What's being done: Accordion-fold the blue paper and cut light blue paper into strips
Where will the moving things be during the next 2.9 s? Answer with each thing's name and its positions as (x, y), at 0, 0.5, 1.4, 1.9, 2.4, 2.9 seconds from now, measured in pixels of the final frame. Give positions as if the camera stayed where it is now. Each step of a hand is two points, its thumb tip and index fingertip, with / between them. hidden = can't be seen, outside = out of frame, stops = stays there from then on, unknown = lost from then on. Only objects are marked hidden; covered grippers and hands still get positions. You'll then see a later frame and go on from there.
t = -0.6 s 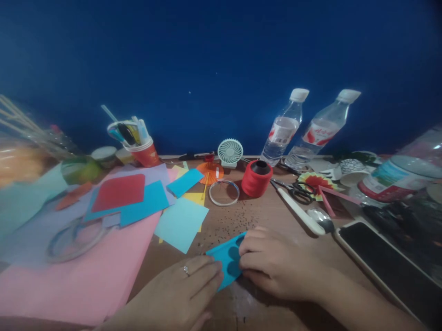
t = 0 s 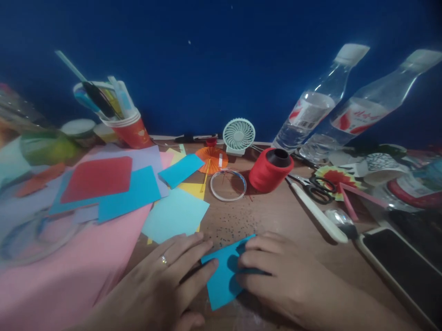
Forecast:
blue paper sheet with creases: (228, 273) (225, 279) (224, 299) (228, 301) (211, 303) (206, 295)
left hand: (190, 302)/(223, 264) (188, 294)/(218, 255) (197, 318)/(232, 274) (195, 321)/(237, 288) (201, 290)/(215, 266) (191, 267)/(198, 256)
right hand: (248, 286)/(244, 289) (248, 292)/(244, 298) outside/(256, 329) (247, 320)/(253, 321) (228, 330)/(229, 325) outside/(233, 327)

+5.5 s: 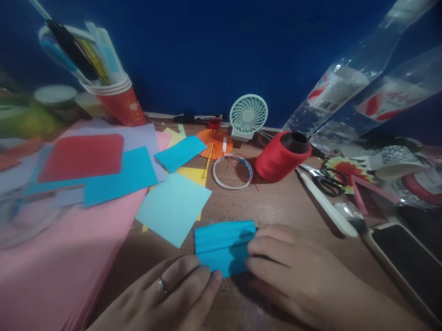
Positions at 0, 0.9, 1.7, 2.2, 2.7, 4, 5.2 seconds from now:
blue paper sheet with creases: (225, 248) (236, 250) (234, 249) (234, 244) (229, 245) (236, 250) (273, 230)
right hand: (252, 270)/(255, 279) (244, 286)/(251, 290) (242, 269)/(250, 280) (235, 262)/(243, 268) (237, 258)/(241, 263) (254, 244)/(252, 232) (294, 193)/(271, 181)

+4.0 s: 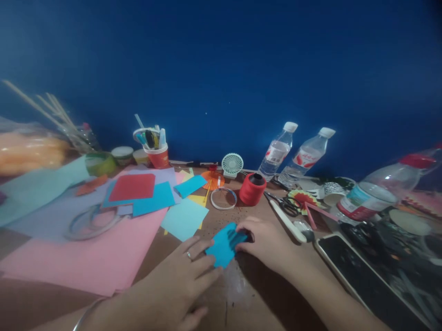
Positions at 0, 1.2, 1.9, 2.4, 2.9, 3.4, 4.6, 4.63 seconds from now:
blue paper sheet with creases: (225, 246) (236, 214) (227, 216) (229, 219) (234, 230) (233, 245) (231, 249) (231, 249)
left hand: (204, 310)/(229, 275) (228, 201)/(228, 199) (216, 195)/(219, 194) (214, 199)/(221, 197) (209, 207)/(228, 204) (208, 215)/(231, 218) (205, 215)/(226, 217) (205, 214)/(226, 216)
right hand: (238, 245)/(237, 237) (242, 197)/(234, 193) (240, 202)/(236, 200) (259, 207)/(245, 202) (260, 209)/(257, 210) (250, 221)/(256, 231) (250, 232)/(258, 236) (250, 234)/(258, 236)

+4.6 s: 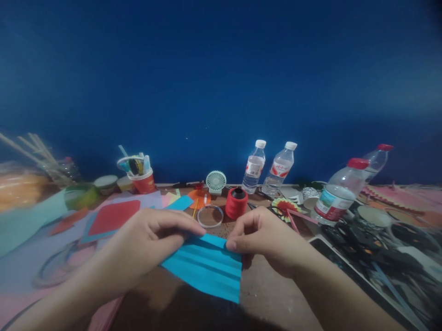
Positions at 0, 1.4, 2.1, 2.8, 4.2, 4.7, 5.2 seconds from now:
blue paper sheet with creases: (207, 267) (200, 303) (196, 312) (199, 294) (193, 264) (210, 250) (219, 266)
left hand: (183, 235)/(203, 235) (204, 271)/(208, 265) (207, 277)/(209, 283) (187, 264)/(207, 264) (193, 238)/(196, 235) (196, 222)/(194, 235) (204, 226)/(202, 237)
right hand: (224, 249)/(231, 250) (219, 279)/(222, 279) (216, 282)/(219, 281) (221, 270)/(226, 271) (216, 250)/(217, 247) (229, 230)/(235, 239) (219, 236)/(215, 239)

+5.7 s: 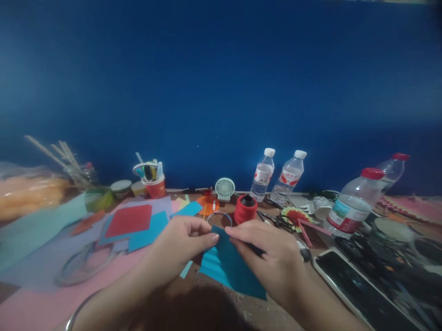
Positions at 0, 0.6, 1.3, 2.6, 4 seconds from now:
blue paper sheet with creases: (231, 264) (228, 260) (227, 260) (228, 263) (230, 288)
left hand: (222, 237)/(214, 250) (222, 232)/(225, 239) (225, 230)/(215, 246) (212, 235)/(220, 227) (211, 315)/(222, 323)
right hand: (237, 237)/(224, 233) (238, 248)/(223, 243) (234, 251)/(223, 244) (239, 237)/(230, 242) (239, 303)/(241, 314)

